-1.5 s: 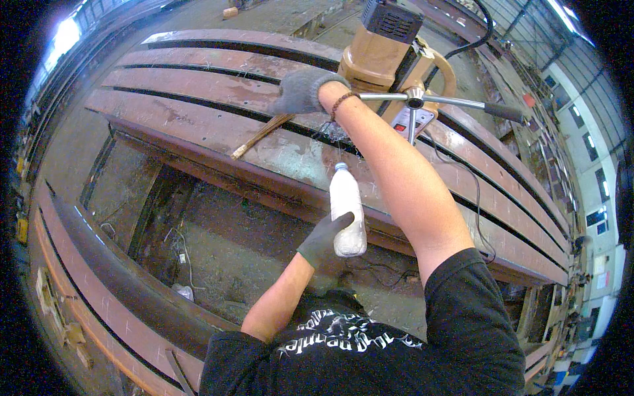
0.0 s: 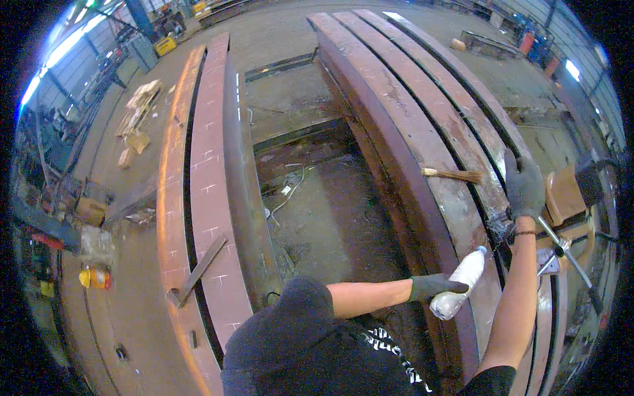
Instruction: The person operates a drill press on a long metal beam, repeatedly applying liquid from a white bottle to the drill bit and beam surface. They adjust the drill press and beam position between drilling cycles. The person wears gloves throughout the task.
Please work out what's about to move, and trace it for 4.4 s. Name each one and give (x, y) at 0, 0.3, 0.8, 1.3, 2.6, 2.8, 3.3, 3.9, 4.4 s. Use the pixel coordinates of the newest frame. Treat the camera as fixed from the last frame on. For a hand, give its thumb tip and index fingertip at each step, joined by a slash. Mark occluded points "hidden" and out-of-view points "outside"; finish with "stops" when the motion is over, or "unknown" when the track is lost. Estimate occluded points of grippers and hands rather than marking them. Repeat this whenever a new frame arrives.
plastic bottle of white liquid: (461, 281) (460, 285) (452, 231) (448, 113) (447, 132) stops
wooden bristle brush: (452, 175) (452, 175) (452, 175) (452, 175) (495, 224) (492, 232) (487, 241) (458, 193) (503, 238)
yellow magnetic drill press: (563, 223) (558, 235) (561, 225) (558, 239) stops
left hand: (467, 287)/(463, 294) (463, 289)/(462, 292) (449, 247)/(451, 230) (448, 134)/(429, 102) (462, 213)/(465, 206) (458, 212)/(465, 207) (446, 240)/(455, 227) (424, 196)/(426, 188) (484, 243)/(487, 236)
right hand: (507, 151)/(517, 167) (481, 198)/(491, 198) unknown

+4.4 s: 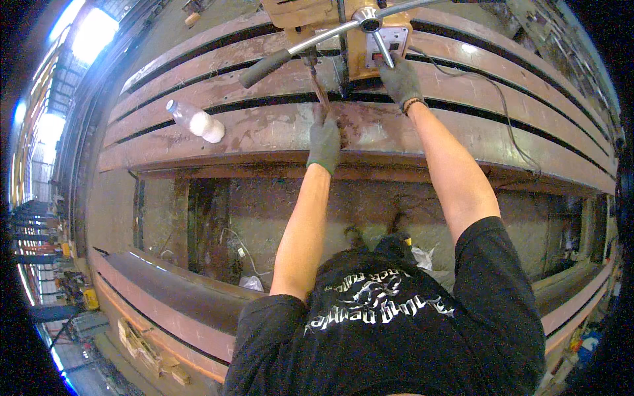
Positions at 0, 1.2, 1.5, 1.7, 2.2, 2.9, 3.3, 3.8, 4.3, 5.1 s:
wooden bristle brush: (321, 96) (274, 93) (322, 105) (247, 107) (344, 136) (261, 124) (245, 136) (248, 128) (323, 112) (318, 92)
left hand: (331, 111)/(328, 102) (273, 116)/(268, 100) (312, 126)/(314, 106) (261, 124)/(256, 105) (333, 164)/(333, 140) (270, 152)/(258, 134) (254, 157)/(247, 147) (253, 149)/(239, 139) (310, 128)/(309, 122) (323, 118)/(313, 108)
right hand: (373, 57)/(383, 57) (378, 59)/(387, 60) (379, 60)/(387, 61) (378, 59)/(386, 60) (375, 58)/(387, 59) (384, 61)/(388, 61) (386, 60)/(393, 61) (390, 70)/(400, 76) (404, 65)/(407, 69) (378, 79)/(383, 81)

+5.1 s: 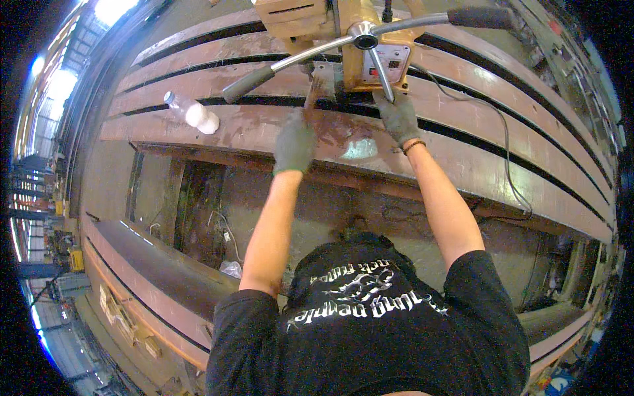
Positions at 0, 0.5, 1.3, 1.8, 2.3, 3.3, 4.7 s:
wooden bristle brush: (311, 99) (330, 90) (329, 105) (325, 107) (263, 85) (221, 108) (221, 108)
yellow magnetic drill press: (350, 34) (348, 34) (370, 34) (384, 39) (394, 40) (346, 44) (307, 56)
left hand: (312, 126)/(306, 113) (336, 122)/(322, 107) (315, 136)/(314, 130) (323, 124)/(321, 112) (256, 109)/(252, 103) outside outside
right hand: (375, 94)/(381, 95) (374, 92)/(384, 97) (390, 93)/(396, 101) (402, 94)/(406, 104) (410, 94)/(415, 102) (417, 105)/(430, 118) (414, 141)/(423, 136)

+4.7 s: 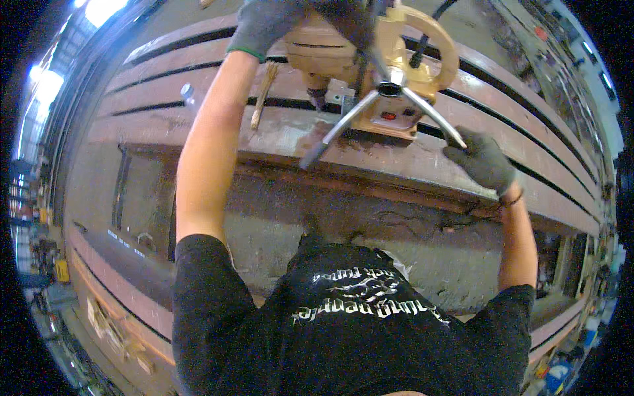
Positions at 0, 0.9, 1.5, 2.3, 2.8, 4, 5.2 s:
yellow magnetic drill press: (374, 64) (364, 83) (379, 108) (355, 127) (361, 125) (358, 73) (381, 64)
left hand: outside outside outside outside outside (395, 193)/(393, 173) (286, 215)/(277, 209)
right hand: (449, 152)/(455, 147) (414, 167)/(426, 154) (431, 152)/(443, 142) (431, 165)/(444, 162) (440, 158)/(457, 163) (443, 163)/(455, 153) (329, 129)/(324, 127)

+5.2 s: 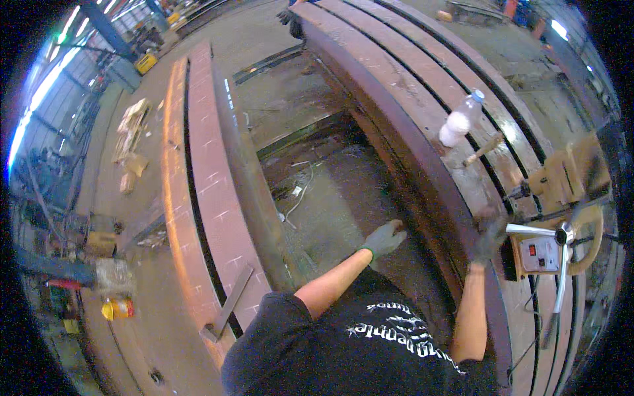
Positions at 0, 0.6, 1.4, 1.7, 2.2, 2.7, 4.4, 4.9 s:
yellow magnetic drill press: (560, 213) (555, 214) (549, 203) (564, 210) (546, 206) (553, 232) (548, 213) (549, 213)
left hand: (404, 234)/(398, 223) (389, 240)/(383, 230) (395, 240)/(387, 231) (402, 241)/(394, 232) (469, 94)/(457, 84) unknown
right hand: (503, 217)/(494, 211) (532, 312)/(537, 308) (523, 303)/(529, 297) (511, 283)/(516, 279) (491, 275)/(501, 268) (553, 309)/(563, 299) (487, 182)/(472, 181) (533, 315)/(538, 315)

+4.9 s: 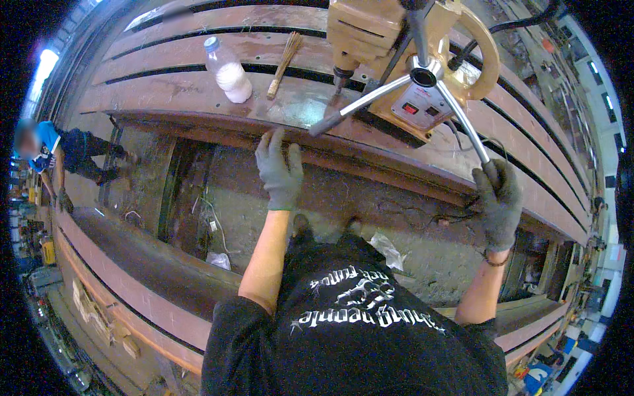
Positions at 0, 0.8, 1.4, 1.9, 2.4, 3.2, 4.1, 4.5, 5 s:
yellow magnetic drill press: (408, 61) (424, 48) (414, 48) (414, 66) (410, 71) (411, 59) (434, 72) (440, 78) (435, 76)
left hand: (296, 147)/(282, 130) (300, 37)/(277, 17) unknown
right hand: (478, 174)/(485, 168) (418, 139)/(423, 135) (400, 116)/(416, 107) (441, 136)/(455, 133) (475, 150)/(493, 161) (478, 152)/(499, 158) (529, 159)/(521, 147) (533, 153)/(524, 143) (530, 147)/(529, 136)

